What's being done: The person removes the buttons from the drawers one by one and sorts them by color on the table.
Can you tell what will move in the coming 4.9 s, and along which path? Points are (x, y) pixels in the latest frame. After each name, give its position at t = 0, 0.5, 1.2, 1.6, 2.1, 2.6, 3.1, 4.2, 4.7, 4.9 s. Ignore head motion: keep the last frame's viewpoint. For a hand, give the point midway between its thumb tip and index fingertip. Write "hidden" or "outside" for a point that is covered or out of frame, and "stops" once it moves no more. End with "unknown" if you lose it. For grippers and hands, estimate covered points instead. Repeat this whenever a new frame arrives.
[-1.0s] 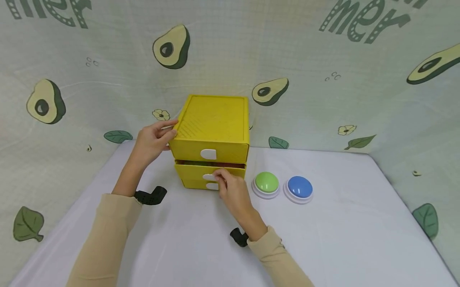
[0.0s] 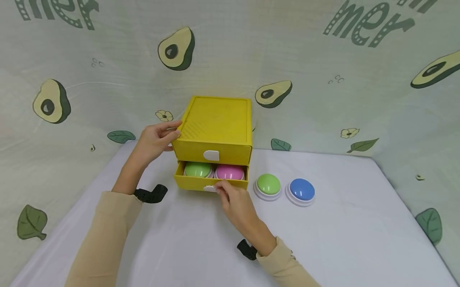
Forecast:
yellow drawer with white handle: (211, 179) (211, 182) (210, 185) (210, 187) (210, 189) stops
pink button with white base: (229, 173) (229, 173) (229, 173) (229, 173) (229, 173) (229, 173) (229, 173) (228, 198) stops
right hand: (215, 192) (214, 200) (214, 210) (214, 214) (214, 220) (213, 223) (212, 226) (225, 201) (223, 205) (223, 205)

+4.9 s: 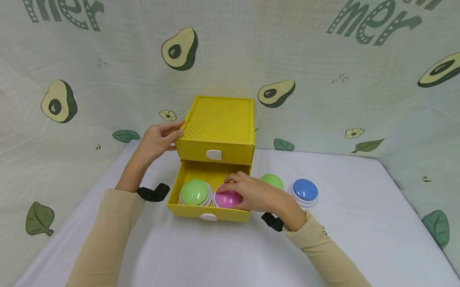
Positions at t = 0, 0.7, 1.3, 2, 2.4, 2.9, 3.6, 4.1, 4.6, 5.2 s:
pink button with white base: (229, 197) (228, 194) (228, 189) (232, 179) (241, 178) (256, 182) (276, 188) (291, 191) (308, 189) (328, 190)
right hand: (225, 205) (224, 203) (225, 194) (231, 185) (239, 183) (254, 185) (276, 191) (291, 194) (308, 193) (328, 192)

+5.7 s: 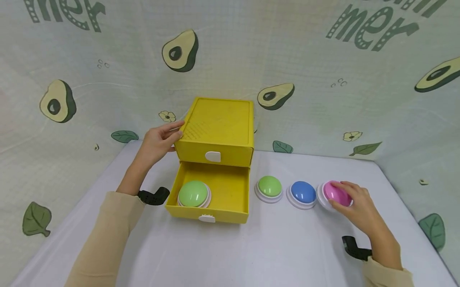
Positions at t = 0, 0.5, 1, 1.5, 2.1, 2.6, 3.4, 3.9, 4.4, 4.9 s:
right hand: (336, 195) (338, 197) (338, 199) (338, 197) (338, 192) (314, 186) (231, 199) (205, 198) (191, 199) (191, 202)

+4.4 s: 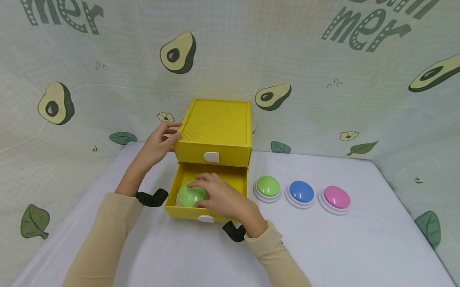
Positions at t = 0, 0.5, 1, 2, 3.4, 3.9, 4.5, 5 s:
green button with white base: (192, 195) (192, 195) (192, 196) (192, 195) (203, 185) (209, 185) (231, 184) (252, 184)
right hand: (190, 199) (189, 202) (188, 202) (189, 201) (198, 190) (205, 190) (228, 189) (251, 189)

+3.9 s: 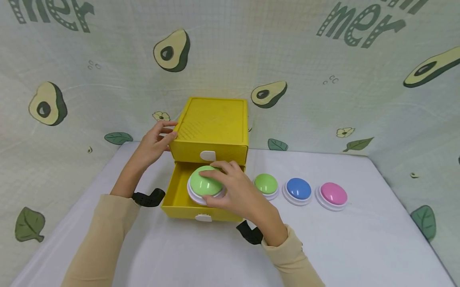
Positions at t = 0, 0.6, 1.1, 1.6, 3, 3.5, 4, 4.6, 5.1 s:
green button with white base: (206, 184) (228, 183) (249, 183) (267, 189) (265, 214) stops
right hand: (202, 189) (225, 188) (248, 188) (268, 193) (265, 218) (265, 219) (267, 220) (258, 223) (219, 234)

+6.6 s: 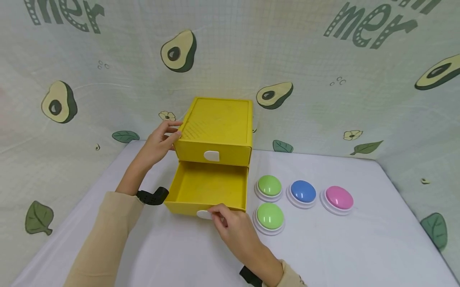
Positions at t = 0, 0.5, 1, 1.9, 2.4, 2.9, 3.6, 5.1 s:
yellow drawer with white handle: (208, 190) (209, 189) (210, 188) (211, 183) (211, 178) (212, 174) (213, 170) (214, 171)
right hand: (211, 219) (211, 217) (211, 215) (214, 203) (216, 191) (219, 179) (219, 173) (219, 188)

